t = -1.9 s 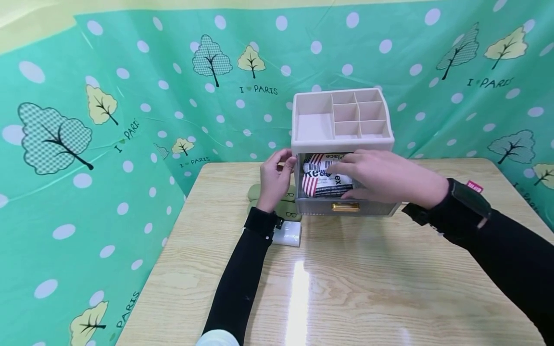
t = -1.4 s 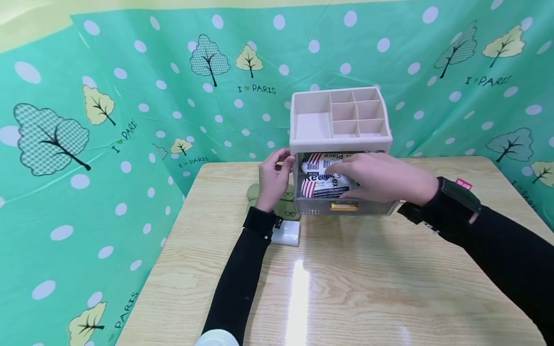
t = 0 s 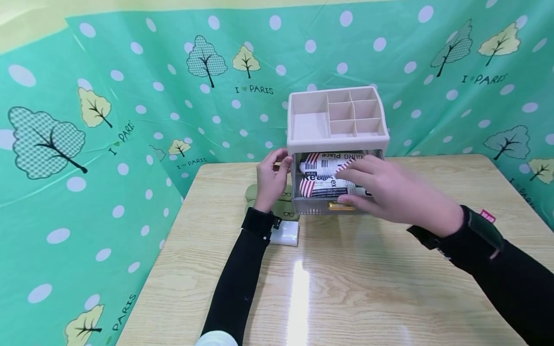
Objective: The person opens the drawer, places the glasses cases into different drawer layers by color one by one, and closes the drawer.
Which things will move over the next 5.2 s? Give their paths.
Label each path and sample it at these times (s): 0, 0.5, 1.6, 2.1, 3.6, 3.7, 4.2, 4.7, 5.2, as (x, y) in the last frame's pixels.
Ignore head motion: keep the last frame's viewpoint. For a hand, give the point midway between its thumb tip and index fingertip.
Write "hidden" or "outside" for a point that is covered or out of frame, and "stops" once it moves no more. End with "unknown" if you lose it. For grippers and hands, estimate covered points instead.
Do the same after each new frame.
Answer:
translucent gray drawer with gold handle: (343, 192) (343, 192) (344, 191) (344, 190) (342, 179) (342, 178) (341, 175) (340, 172) (340, 170)
right hand: (335, 191) (327, 209) (335, 210) (335, 208) (337, 185) (336, 184) (334, 179) (333, 174) (332, 171)

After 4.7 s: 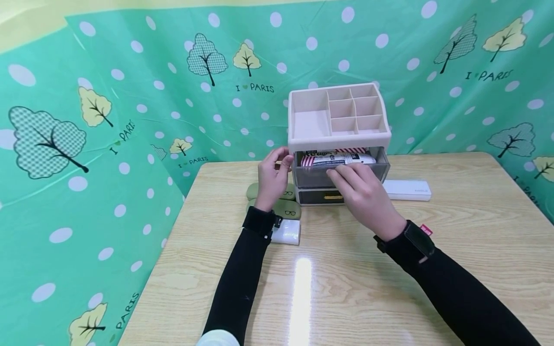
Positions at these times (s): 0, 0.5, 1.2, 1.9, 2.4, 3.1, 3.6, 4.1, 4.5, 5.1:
translucent gray drawer with gold handle: (341, 171) (340, 168) (339, 164) (339, 161) stops
right hand: (334, 173) (333, 169) (333, 164) (332, 160) (333, 157) (332, 155) (329, 159) (332, 173) (330, 180) (331, 180)

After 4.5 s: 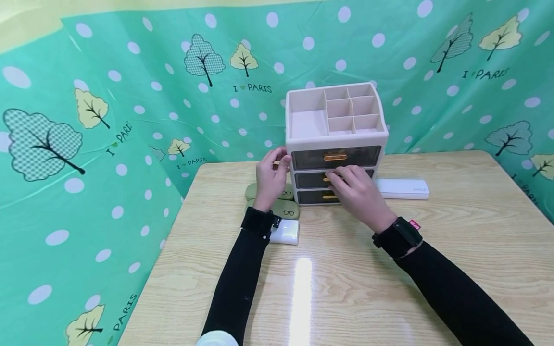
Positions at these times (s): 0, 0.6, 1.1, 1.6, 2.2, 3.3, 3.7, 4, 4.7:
translucent gray drawer with gold handle: (333, 179) (333, 179) (333, 178) (333, 179) (333, 179) (335, 187) (336, 189) (335, 191) (336, 196)
right hand: (327, 179) (328, 179) (327, 177) (326, 176) (326, 177) (327, 188) (328, 193) (329, 196) (329, 205)

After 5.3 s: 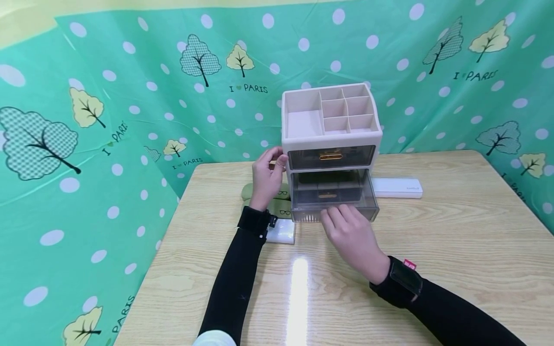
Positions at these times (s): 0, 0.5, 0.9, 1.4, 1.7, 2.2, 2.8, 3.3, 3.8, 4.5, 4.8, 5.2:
right hand: (325, 213) (326, 216) (328, 221) (326, 222) (320, 224) (338, 202) (391, 172) (398, 164) (389, 171) (380, 183) (377, 185) (381, 188)

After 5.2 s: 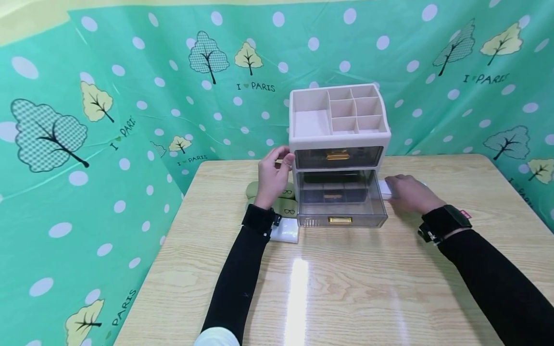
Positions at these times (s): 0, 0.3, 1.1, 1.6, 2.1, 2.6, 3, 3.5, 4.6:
white rectangular glasses case: (401, 190) (401, 190) (401, 188) (407, 181) (414, 171) (426, 153) (421, 144) (398, 147) (341, 181)
right hand: (387, 190) (391, 192) (399, 191) (405, 184) (411, 173) (423, 156) (420, 148) (399, 153) (338, 185)

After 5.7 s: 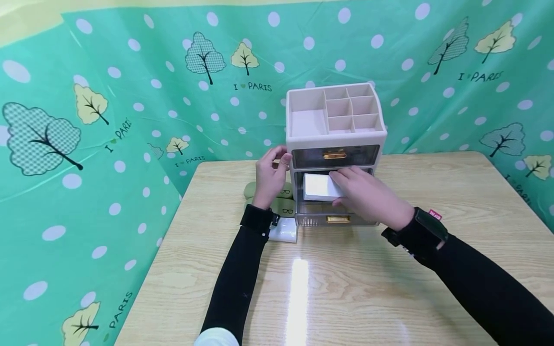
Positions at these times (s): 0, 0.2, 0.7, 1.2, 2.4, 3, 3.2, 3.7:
right hand: (330, 190) (330, 192) (331, 199) (331, 201) (342, 190) (342, 183) stops

